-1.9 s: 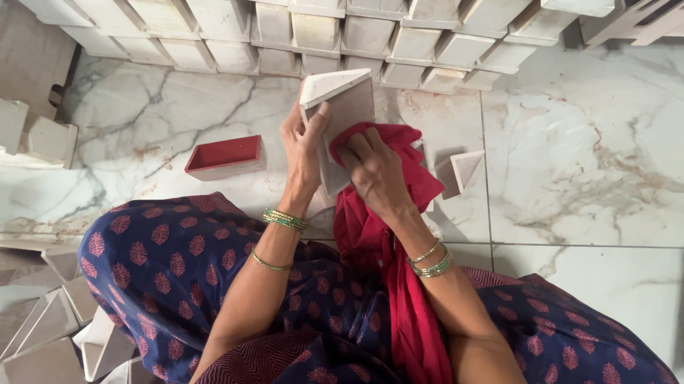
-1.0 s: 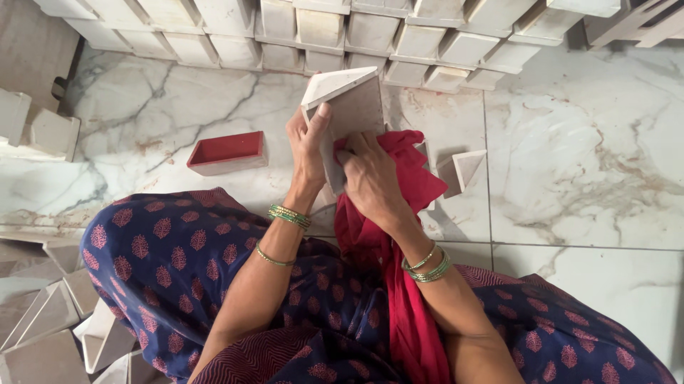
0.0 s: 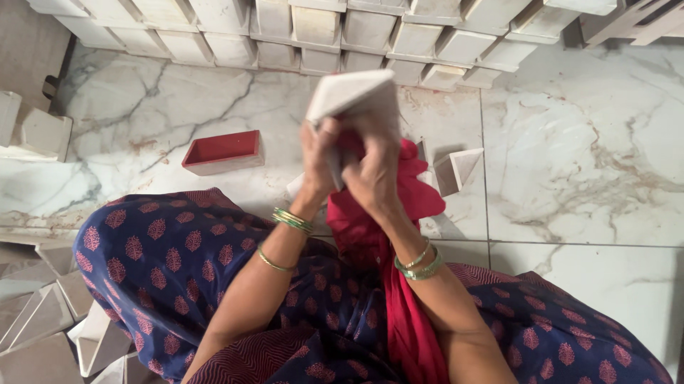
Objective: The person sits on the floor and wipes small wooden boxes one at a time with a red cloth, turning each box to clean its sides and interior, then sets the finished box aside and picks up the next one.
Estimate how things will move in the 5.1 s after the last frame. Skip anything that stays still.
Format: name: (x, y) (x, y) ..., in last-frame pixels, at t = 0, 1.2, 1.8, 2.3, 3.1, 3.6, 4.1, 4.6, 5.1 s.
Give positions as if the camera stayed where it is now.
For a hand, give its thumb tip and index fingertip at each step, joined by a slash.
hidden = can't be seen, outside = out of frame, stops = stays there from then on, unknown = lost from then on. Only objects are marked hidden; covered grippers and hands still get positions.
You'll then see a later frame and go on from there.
pale wooden triangular box: (353, 107) (323, 124) (381, 92) (356, 97) (373, 106) (370, 122) (377, 104) (368, 106) (370, 110)
red cloth: (376, 229) (378, 233) (381, 222) (388, 207) (379, 228) (384, 224) (382, 226) (382, 229) (383, 222)
left hand: (331, 122)/(336, 79) (291, 83)/(315, 85) (369, 134)/(356, 90) (323, 108)/(336, 94) (338, 119)/(345, 101) (353, 128)/(357, 107) (349, 123)/(352, 101) (336, 117)/(340, 102) (354, 123)/(353, 101)
right hand: (350, 143)/(345, 126) (339, 180)/(334, 169) (353, 145)/(366, 138) (389, 121)/(403, 108) (352, 147)/(343, 132) (384, 128)/(378, 107) (361, 140)/(351, 125) (353, 146)/(339, 131) (382, 138)/(369, 112)

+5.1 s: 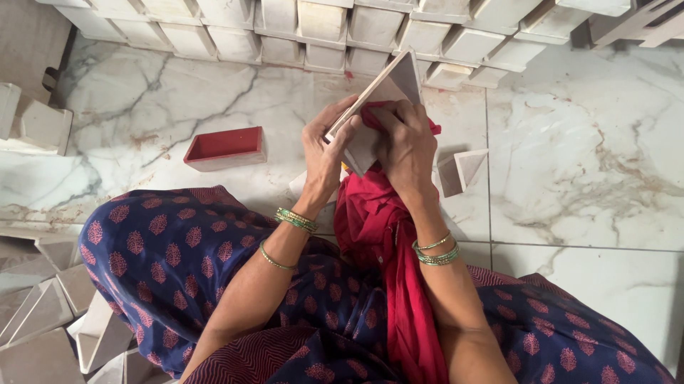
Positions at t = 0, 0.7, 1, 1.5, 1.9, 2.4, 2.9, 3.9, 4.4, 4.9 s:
pale wooden triangular box: (373, 109) (370, 106) (366, 109) (368, 112) (365, 106) (369, 107) (366, 108) (364, 107) stops
left hand: (357, 121)/(356, 100) (346, 117)/(347, 104) (337, 114)/(342, 102) (346, 118)/(346, 101) (340, 115)/(344, 100) (350, 118)/(348, 100) (346, 116)/(344, 102) (349, 113)/(343, 101) (349, 113)/(344, 101) (336, 109)/(339, 100)
right hand: (385, 137)/(372, 111) (363, 137)/(355, 117) (344, 154)/(335, 142) (389, 136)/(379, 110) (359, 146)/(346, 131) (374, 140)/(360, 122) (369, 139)/(357, 122) (363, 137)/(353, 123) (361, 137)/(353, 123) (357, 146)/(341, 131)

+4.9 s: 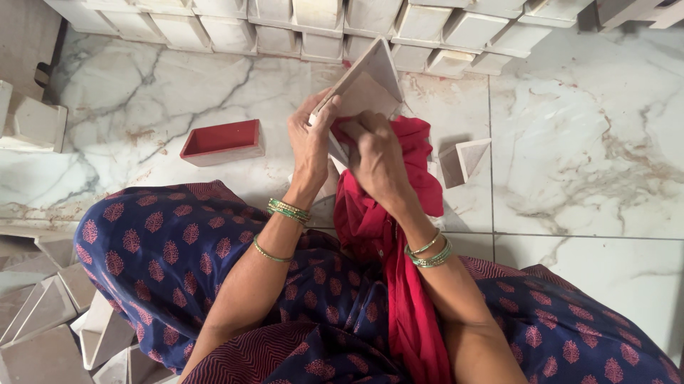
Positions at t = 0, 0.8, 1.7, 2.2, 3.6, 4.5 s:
right hand: (356, 140)/(340, 124) (366, 136)/(350, 121) (383, 128)/(373, 107) (377, 129)/(369, 106) (371, 129)/(364, 112) (371, 130)/(365, 112)

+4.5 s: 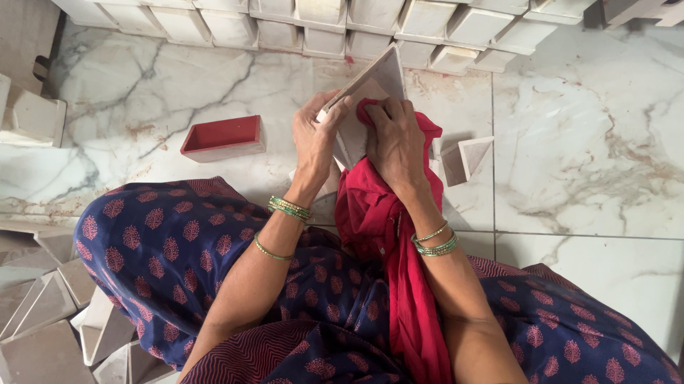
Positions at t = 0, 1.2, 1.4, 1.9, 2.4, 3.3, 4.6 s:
pale wooden triangular box: (361, 102) (363, 103) (366, 104) (364, 99) (369, 104) (372, 107) (391, 95)
left hand: (347, 103)/(347, 95) (347, 103)/(348, 96) (349, 105)/(351, 98) (344, 104)/(346, 96) (349, 108)/(348, 98) (346, 107)/(351, 100) (359, 121)/(361, 97)
right hand: (373, 126)/(367, 107) (370, 122)/(366, 109) (367, 124)/(368, 113) (353, 131)/(352, 120) (364, 128)/(363, 116) (345, 142)/(336, 124) (365, 119)/(357, 96)

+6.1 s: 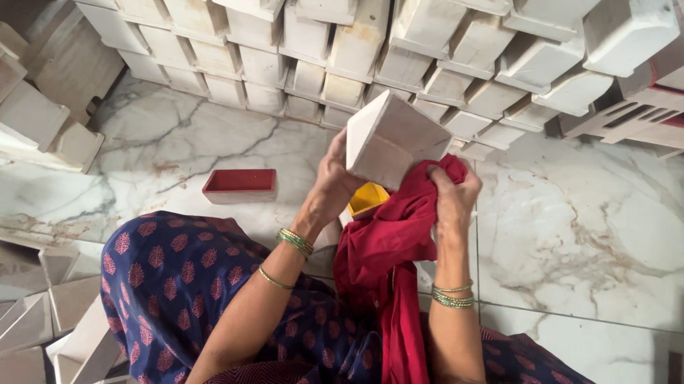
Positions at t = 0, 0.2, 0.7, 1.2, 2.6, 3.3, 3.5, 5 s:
pale wooden triangular box: (393, 141) (360, 144) (329, 134) (338, 148) (357, 156) (350, 154) (372, 157) (371, 181)
red cloth: (393, 235) (381, 242) (376, 243) (373, 255) (384, 244) (368, 261) (367, 263) (382, 259)
left hand: (353, 160)/(354, 132) (382, 188)/(381, 170) (320, 144)/(339, 134) (324, 148)/(347, 140) (339, 153)/(354, 149) (322, 145)/(350, 140) (351, 162)/(366, 141) (360, 163)/(366, 142)
right hand: (429, 168)/(434, 161) (393, 174)/(397, 164) (387, 172)/(393, 164) (389, 181)/(384, 161) (409, 166)/(412, 159) (348, 199)/(344, 187) (356, 174)/(359, 159) (410, 187)/(399, 166)

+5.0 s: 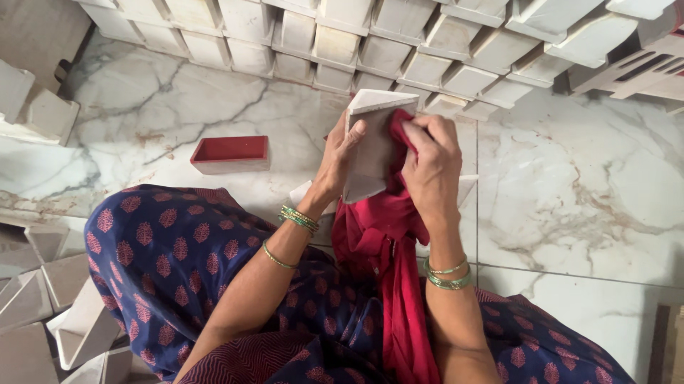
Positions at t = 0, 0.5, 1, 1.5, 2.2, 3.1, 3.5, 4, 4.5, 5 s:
pale wooden triangular box: (374, 144) (343, 126) (404, 148) (391, 148) (388, 153) (387, 162) (396, 168) (380, 153) (421, 165) (401, 179)
red cloth: (387, 226) (377, 232) (394, 236) (392, 216) (392, 227) (398, 226) (396, 228) (398, 225) (405, 225) (402, 234)
left hand: (363, 124)/(368, 100) (305, 97)/(343, 93) (374, 154)/(373, 119) (348, 112)/(351, 150) (343, 120)/(360, 144) (338, 104)/(341, 132) (400, 189)/(398, 162) (388, 176)/(393, 160) (406, 192)/(383, 173) (417, 197)/(406, 161)
right hand: (417, 149)/(405, 126) (346, 170)/(355, 162) (473, 115)/(449, 145) (447, 128)/(444, 136) (429, 125)/(431, 126) (458, 112)/(442, 126) (431, 126)/(429, 131) (417, 125)/(416, 134) (498, 119)/(477, 133) (442, 125)/(438, 136)

